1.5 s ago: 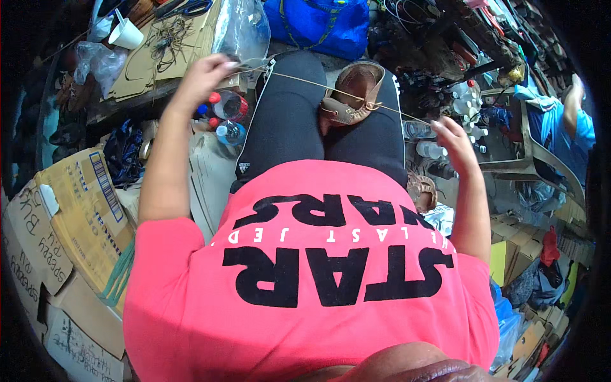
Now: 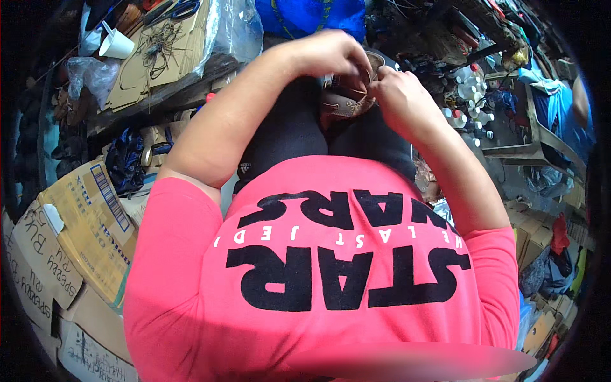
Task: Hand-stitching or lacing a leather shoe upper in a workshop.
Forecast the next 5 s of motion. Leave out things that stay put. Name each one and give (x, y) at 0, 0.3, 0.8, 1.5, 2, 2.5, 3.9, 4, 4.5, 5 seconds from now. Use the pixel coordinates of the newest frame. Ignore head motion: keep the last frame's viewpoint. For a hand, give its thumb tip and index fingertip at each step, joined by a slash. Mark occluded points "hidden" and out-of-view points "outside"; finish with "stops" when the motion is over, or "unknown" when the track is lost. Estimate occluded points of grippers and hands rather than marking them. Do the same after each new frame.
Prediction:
tan stitching thread: (367, 88) (348, 85) (353, 79) (358, 85) (387, 99) (374, 95) (372, 89) (373, 88) (355, 87) (366, 89)
left hand: (349, 73)/(361, 67) (227, 10)/outside (312, 42)/(314, 44) (258, 57)/(258, 42) (351, 119)/(350, 100) (374, 83)/(376, 63) (367, 84)/(377, 80) (365, 87)/(377, 80) (328, 72)/(350, 63) (343, 84)/(352, 82)
right hand: (385, 98)/(379, 95) (379, 92)/(377, 90) (431, 69)/(420, 75) (435, 117)/(437, 99) (372, 76)/(385, 73) (375, 103)/(381, 101) (392, 95)/(380, 87) (389, 97)/(378, 88) (385, 106)/(378, 97) (393, 105)/(376, 92)

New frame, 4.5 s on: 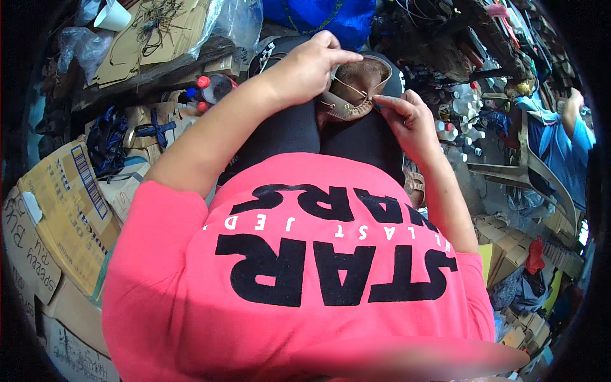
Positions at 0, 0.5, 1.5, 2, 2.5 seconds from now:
tan stitching thread: (356, 90) (366, 94) (369, 96) (367, 97) (376, 100)
left hand: (332, 71)/(356, 65) (344, 86)/(355, 85) (348, 94)/(359, 90) (357, 96)/(357, 88) (356, 90)/(356, 86)
right hand: (384, 114)/(378, 104) (391, 114)/(377, 99) (386, 111)/(375, 96) (375, 99)/(377, 95) (398, 112)/(399, 111)

